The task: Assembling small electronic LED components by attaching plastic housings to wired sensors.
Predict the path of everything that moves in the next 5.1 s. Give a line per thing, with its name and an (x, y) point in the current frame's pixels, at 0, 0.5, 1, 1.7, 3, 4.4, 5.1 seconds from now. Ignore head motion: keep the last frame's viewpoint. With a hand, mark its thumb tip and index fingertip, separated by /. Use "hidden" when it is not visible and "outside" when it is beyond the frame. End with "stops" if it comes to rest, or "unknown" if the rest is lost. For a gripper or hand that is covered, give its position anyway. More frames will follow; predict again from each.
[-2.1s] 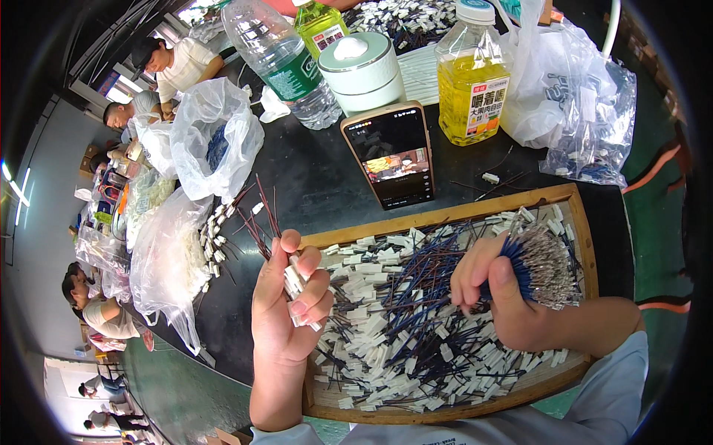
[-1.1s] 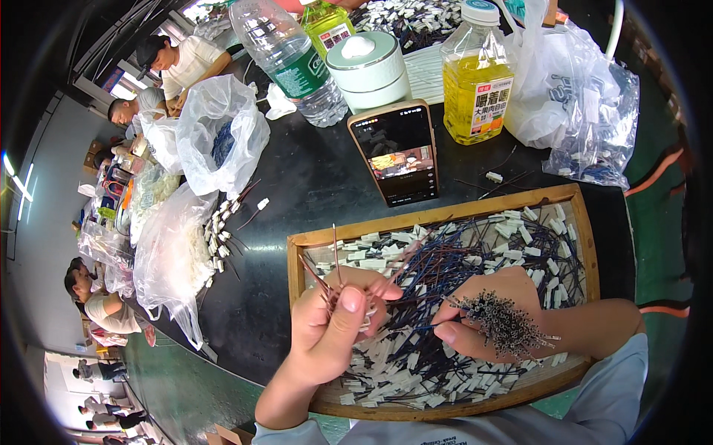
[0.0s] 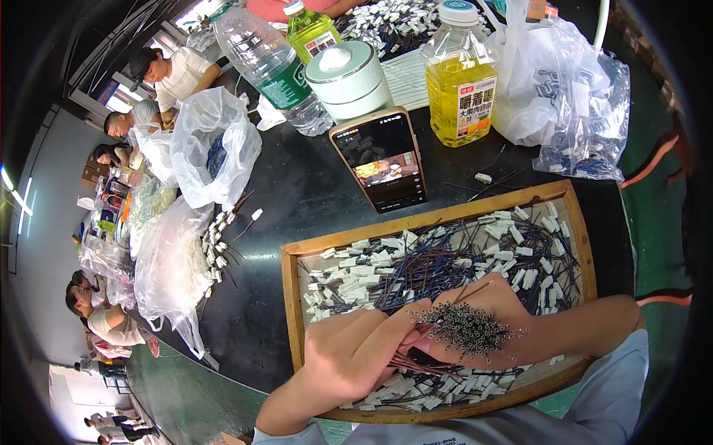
bundle of blue wires with metal terminals: (466, 328) (495, 299) (474, 306) (479, 320) (465, 291) (461, 358) (479, 277)
bunch of brown wires with white housings: (399, 354) (324, 298) (301, 283) (335, 307) (277, 287) (398, 346) (287, 276)
left hand: (398, 345)/(413, 304) (343, 289)/(348, 267) (307, 276)/(328, 277) (350, 307)/(356, 307) (270, 265)/(300, 291) (409, 344)/(392, 324) (276, 261)/(299, 285)
right hand: (434, 356)/(421, 337) (436, 314)/(434, 289) (435, 317)/(431, 287) (427, 320)/(421, 305) (432, 313)/(432, 279) (440, 361)/(421, 339) (439, 298)/(444, 277)

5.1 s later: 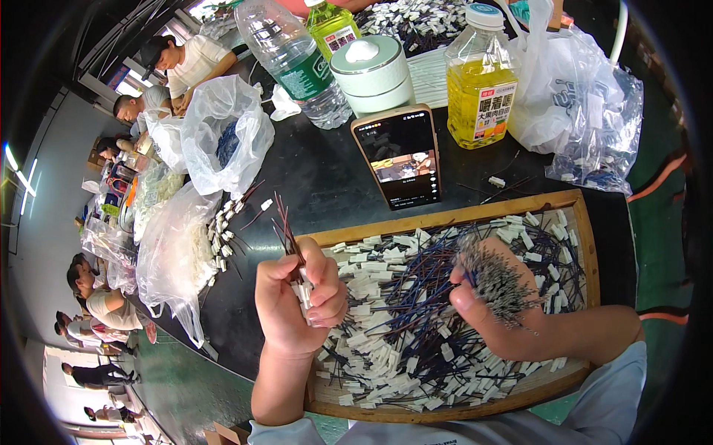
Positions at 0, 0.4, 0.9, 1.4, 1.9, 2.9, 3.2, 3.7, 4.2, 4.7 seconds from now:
bundle of blue wires with metal terminals: (494, 280) (522, 276) (495, 321) (507, 331) (506, 337) (500, 298) (507, 298) (485, 304) (500, 317) (494, 331)
bunch of brown wires with white housings: (299, 269) (302, 256) (343, 283) (375, 320) (388, 350) (335, 283) (337, 277) (302, 272) (348, 290) (374, 331)
left hand: (287, 253)/(310, 279) (285, 238)/(304, 224) (335, 284)/(359, 294) (392, 329)/(375, 307) (403, 353)/(396, 328) (343, 285)/(364, 296) (347, 279)/(366, 292) (290, 253)/(320, 276) (345, 301)/(374, 268) (381, 345)/(383, 315)
right hand: (453, 300)/(459, 278) (476, 275)/(465, 298) (440, 338)/(443, 307) (441, 337)/(444, 324) (443, 344)/(444, 327) (440, 319)/(446, 308) (446, 315)/(446, 304) (436, 323)/(444, 292) (440, 333)/(456, 325) (435, 343)/(439, 332)

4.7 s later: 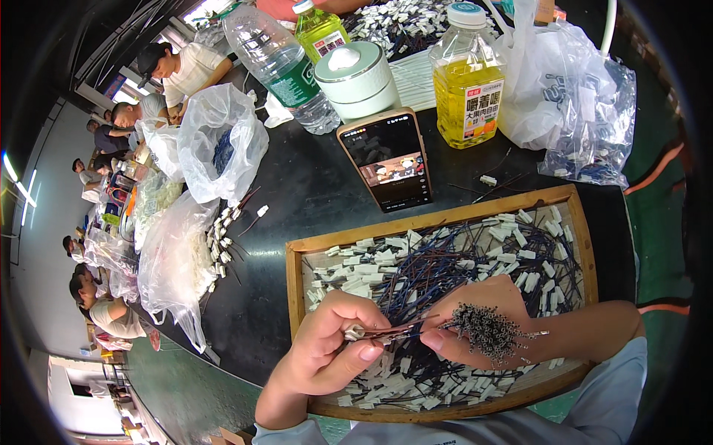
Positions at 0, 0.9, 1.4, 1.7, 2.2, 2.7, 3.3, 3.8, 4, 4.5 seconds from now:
bundle of blue wires with metal terminals: (485, 330) (494, 304) (499, 311) (498, 301) (482, 297) (485, 340) (481, 341) (465, 346) (481, 328) (490, 289)
bunch of brown wires with white housings: (365, 332) (348, 327) (341, 305) (327, 298) (301, 280) (360, 324) (399, 345) (403, 347) (378, 321) (294, 264)
left hand: (372, 346)/(374, 316) (363, 327)/(357, 313) (346, 307)/(353, 295) (341, 304)/(357, 286) (291, 273)/(310, 285) (368, 328)/(377, 270) (386, 351)/(399, 285) (376, 336)/(395, 281) (351, 317)/(361, 264) (287, 257)/(321, 256)
right hand: (426, 344)/(430, 332) (435, 323)/(431, 303) (438, 320)/(434, 300) (437, 309)/(430, 291) (440, 304)/(442, 286) (432, 341)/(438, 325) (441, 363)/(429, 328) (443, 365)/(425, 329) (436, 333)/(436, 317) (427, 325)/(431, 313)

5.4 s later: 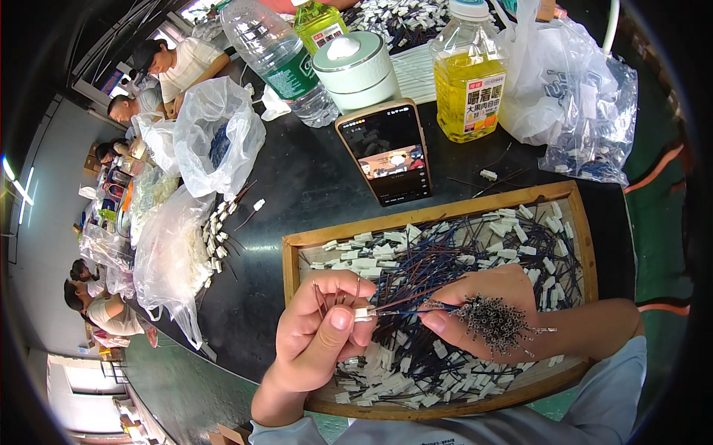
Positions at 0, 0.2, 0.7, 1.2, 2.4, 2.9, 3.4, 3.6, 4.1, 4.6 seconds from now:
bundle of blue wires with metal terminals: (494, 323) (491, 321) (485, 331) (492, 312) (480, 336) (485, 336) (467, 348) (484, 333) (495, 316) (490, 339)
bunch of brown wires with white housings: (343, 307) (348, 312) (378, 339) (336, 309) (355, 323) (398, 348) (397, 343) (366, 329) (287, 281) (369, 316)
left hand: (342, 312)/(364, 286) (347, 317)/(366, 291) (389, 346)/(392, 325) (335, 309)/(351, 298) (334, 309)/(354, 301) (393, 343)/(383, 320) (401, 343)/(393, 320) (357, 324)/(363, 331) (268, 266)/(300, 288) (353, 317)/(352, 294)
right hand: (437, 333)/(425, 302) (430, 321)/(428, 313) (428, 339)/(428, 332) (433, 316)/(439, 298) (429, 340)/(434, 316) (434, 358)/(427, 331) (444, 362)/(420, 329) (446, 349)/(433, 318) (434, 335)/(429, 309) (430, 335)/(434, 321)

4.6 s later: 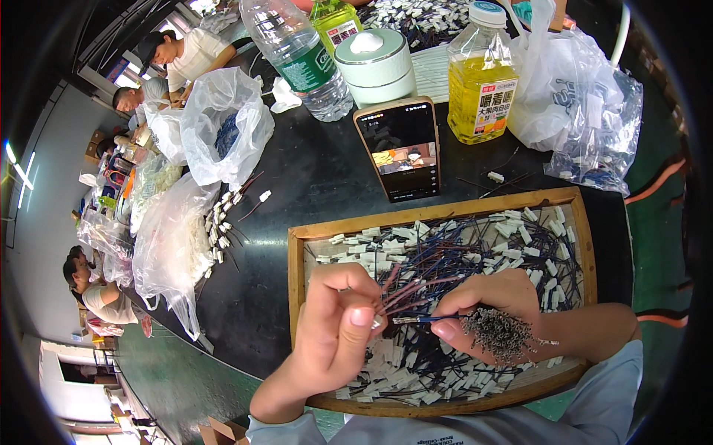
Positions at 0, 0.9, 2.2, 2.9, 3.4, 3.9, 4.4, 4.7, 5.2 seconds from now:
bundle of blue wires with metal terminals: (497, 334) (481, 330) (502, 344) (488, 342) (501, 313) (501, 277) (491, 338) (509, 324) (512, 325)
bunch of brown wires with white housings: (381, 308) (400, 322) (387, 330) (417, 348) (332, 338) (302, 267) (320, 275) (366, 322) (376, 327)
left hand: (366, 308)/(364, 286) (401, 327)/(388, 303) (372, 337)/(384, 311) (415, 352)/(417, 326) (304, 316)/(340, 292) (280, 248)/(313, 268) (320, 282)/(342, 262) (371, 329)/(380, 295) (370, 328)/(395, 310)
right hand: (439, 329)/(443, 315) (445, 352)/(430, 320) (437, 345)/(442, 330) (453, 370)/(434, 337) (441, 326)/(449, 312) (454, 288)/(442, 288) (439, 337)/(452, 314) (439, 337)/(446, 318) (450, 342)/(445, 311)

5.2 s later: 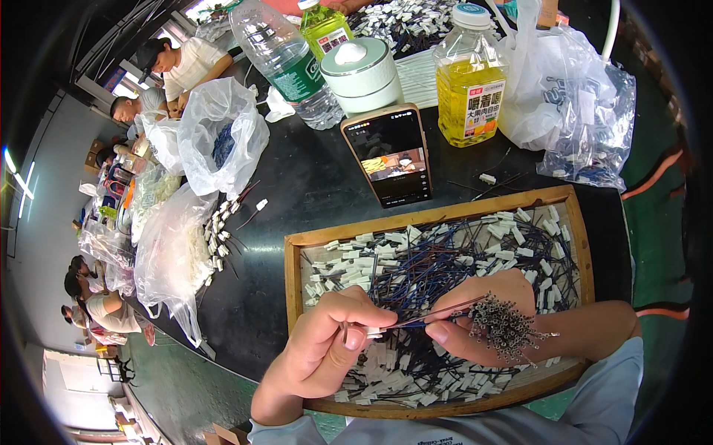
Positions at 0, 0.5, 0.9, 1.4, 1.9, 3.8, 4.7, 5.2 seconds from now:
bundle of blue wires with metal terminals: (501, 326) (487, 321) (506, 272) (505, 311) (499, 319) (505, 285) (496, 281) (493, 282)
bunch of brown wires with white housings: (365, 329) (384, 338) (310, 284) (379, 314) (398, 325) (229, 201) hidden hidden
left hand: (360, 331)/(384, 314) (384, 341)/(393, 316) (323, 295)/(324, 273) (383, 322)/(387, 293) (399, 336)/(395, 311) (243, 215)/(240, 209) (238, 226)/(237, 222) (255, 232)/(245, 230)
right hand: (440, 344)/(434, 314) (428, 353)/(419, 328) (459, 281)/(459, 274) (430, 329)/(440, 311) (430, 335)/(436, 323) (455, 295)/(446, 312) (437, 304)/(456, 321) (434, 300)/(450, 319)

